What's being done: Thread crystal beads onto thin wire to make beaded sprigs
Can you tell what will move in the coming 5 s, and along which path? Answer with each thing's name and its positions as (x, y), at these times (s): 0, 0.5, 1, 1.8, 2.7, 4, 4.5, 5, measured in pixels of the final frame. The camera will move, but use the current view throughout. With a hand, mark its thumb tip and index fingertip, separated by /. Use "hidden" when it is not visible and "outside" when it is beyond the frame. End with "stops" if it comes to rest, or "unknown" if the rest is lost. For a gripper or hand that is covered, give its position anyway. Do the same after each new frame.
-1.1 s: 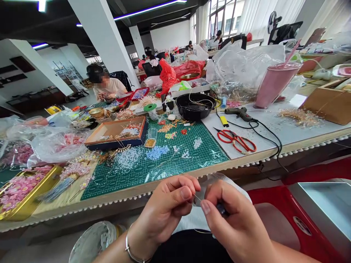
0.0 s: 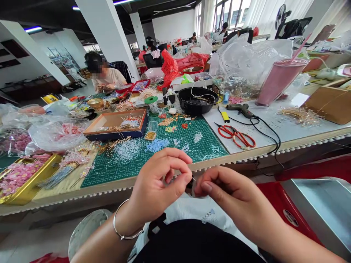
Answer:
wire sprig with pale blue flower beads: (194, 180) (194, 193) (189, 192) (188, 183) (189, 177) (191, 180) (190, 179) (190, 177)
left hand: (187, 173)/(189, 176) (199, 192)/(185, 157) (197, 186)/(196, 181) (191, 184)/(191, 179) (190, 181)/(194, 178) (192, 182)/(189, 173) (191, 181)/(187, 175) (189, 174)/(186, 171)
right hand: (203, 182)/(203, 192) (211, 146)/(214, 158) (225, 155)/(228, 169) (207, 187)/(209, 196) (198, 178)/(200, 185) (209, 187)/(208, 192) (203, 183)/(202, 187) (197, 182)/(200, 188)

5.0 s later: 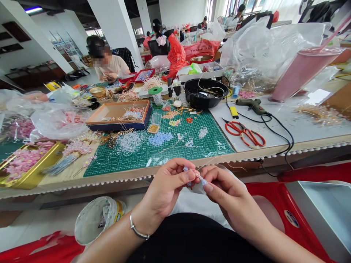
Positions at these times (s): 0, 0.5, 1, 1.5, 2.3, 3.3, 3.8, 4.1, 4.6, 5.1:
wire sprig with pale blue flower beads: (197, 177) (197, 175) (192, 176) (192, 177) (197, 196) (197, 196) (199, 198) (190, 182) (197, 188) (198, 189)
left hand: (197, 173)/(193, 170) (196, 172)/(193, 170) (194, 171)/(190, 170) (194, 173)/(190, 172) (203, 191)/(196, 187) (208, 197)/(199, 190) (205, 196)/(196, 191) (193, 177)/(188, 176) (199, 188)/(193, 182) (192, 184)/(194, 183)
right hand: (205, 183)/(208, 189) (202, 182)/(207, 188) (196, 183)/(202, 189) (198, 184)/(203, 193) (201, 183)/(203, 190) (210, 183)/(207, 189) (215, 168)/(206, 167) (233, 178)/(224, 169) (206, 188)/(200, 187) (202, 188)/(205, 194)

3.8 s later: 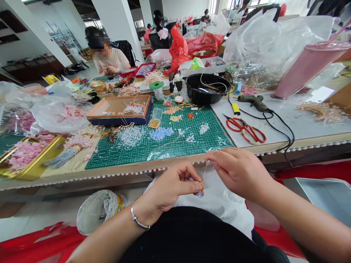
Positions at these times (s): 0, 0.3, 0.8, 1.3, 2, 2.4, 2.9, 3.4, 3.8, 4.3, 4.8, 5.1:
wire sprig with pale blue flower beads: (200, 188) (192, 173) (199, 179) (199, 180) (211, 204) (204, 171) (202, 168) (203, 169) (204, 180) (208, 211) (202, 183) (200, 177)
left hand: (206, 187)/(197, 182) (195, 169)/(190, 167) (201, 179)/(195, 173) (193, 175)/(196, 175) (209, 199)/(208, 199) (200, 169)/(200, 172) (198, 168)/(199, 171) (198, 171)/(199, 173) (201, 182)/(200, 184) (207, 210)/(204, 211) (204, 182)/(200, 186) (199, 176)/(197, 180)
right hand: (216, 160)/(207, 160) (235, 169)/(227, 160) (207, 179)/(201, 179) (203, 180)/(205, 186) (211, 193)/(216, 195) (203, 178)/(208, 175) (208, 180)/(206, 177) (206, 178)/(202, 180) (207, 181)/(206, 182) (212, 195)/(214, 202) (210, 189)/(206, 189) (211, 188)/(202, 180)

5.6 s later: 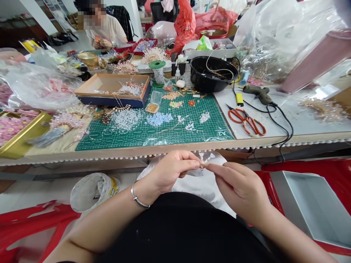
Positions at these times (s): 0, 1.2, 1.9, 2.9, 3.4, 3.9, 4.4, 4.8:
wire sprig with pale blue flower beads: (203, 162) (203, 170) (210, 167) (201, 177) (205, 172) (202, 162) (201, 158) (202, 161)
left hand: (201, 163)/(201, 168) (201, 169)/(196, 171) (201, 173)/(202, 180) (196, 173)/(204, 158) (203, 172)/(201, 169) (196, 163)/(195, 160) (195, 159)/(191, 157) (200, 165)/(198, 162)
right hand: (218, 173)/(205, 167) (207, 169)/(208, 172) (206, 171)/(207, 171) (202, 173)/(208, 182) (213, 168)/(210, 173) (207, 173)/(205, 173) (201, 176)/(196, 184) (203, 184)/(197, 186)

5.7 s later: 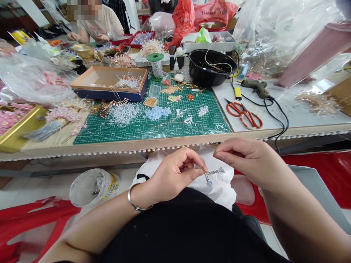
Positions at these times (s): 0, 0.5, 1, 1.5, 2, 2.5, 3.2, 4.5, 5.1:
wire sprig with pale blue flower beads: (211, 175) (201, 159) (199, 164) (191, 144) (160, 128) stops
thin wire with clear crystal beads: hidden hidden hidden hidden hidden hidden (110, 96) (113, 86) (111, 89)
left hand: (206, 171)/(203, 168) (194, 155)/(188, 152) (195, 158)/(189, 154) (183, 146)/(182, 138) (149, 124)/(150, 128) (114, 116)/(117, 114) (100, 97)/(105, 98) (92, 86)/(98, 85) (100, 85)/(107, 85)
right hand: (217, 152)/(216, 157) (199, 164)/(197, 168) (198, 162)/(203, 164) (190, 142)/(193, 149) (174, 132)/(175, 137) (187, 132)/(189, 132) (116, 99)/(118, 98) (132, 72)/(131, 75) (120, 90)/(119, 96)

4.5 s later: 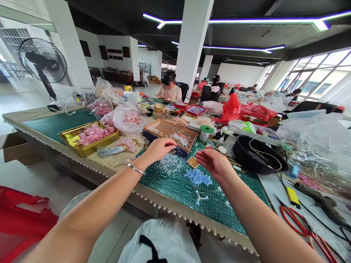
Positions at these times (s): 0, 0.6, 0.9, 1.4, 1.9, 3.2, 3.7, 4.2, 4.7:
wire sprig with pale blue flower beads: (200, 198) (200, 198) (200, 198) (200, 198) (200, 198) (200, 198) (200, 197) (232, 219) outside
thin wire with clear crystal beads: (185, 151) (190, 159) (204, 170) outside outside outside outside outside outside
left hand: (174, 147)/(177, 147) (184, 153)/(187, 153) (176, 157)/(178, 159) outside outside outside (207, 201)/(206, 205) (254, 233)/(247, 233) outside
right hand: (204, 149)/(201, 148) (199, 164)/(195, 168) (228, 181)/(226, 185) outside outside outside outside outside outside

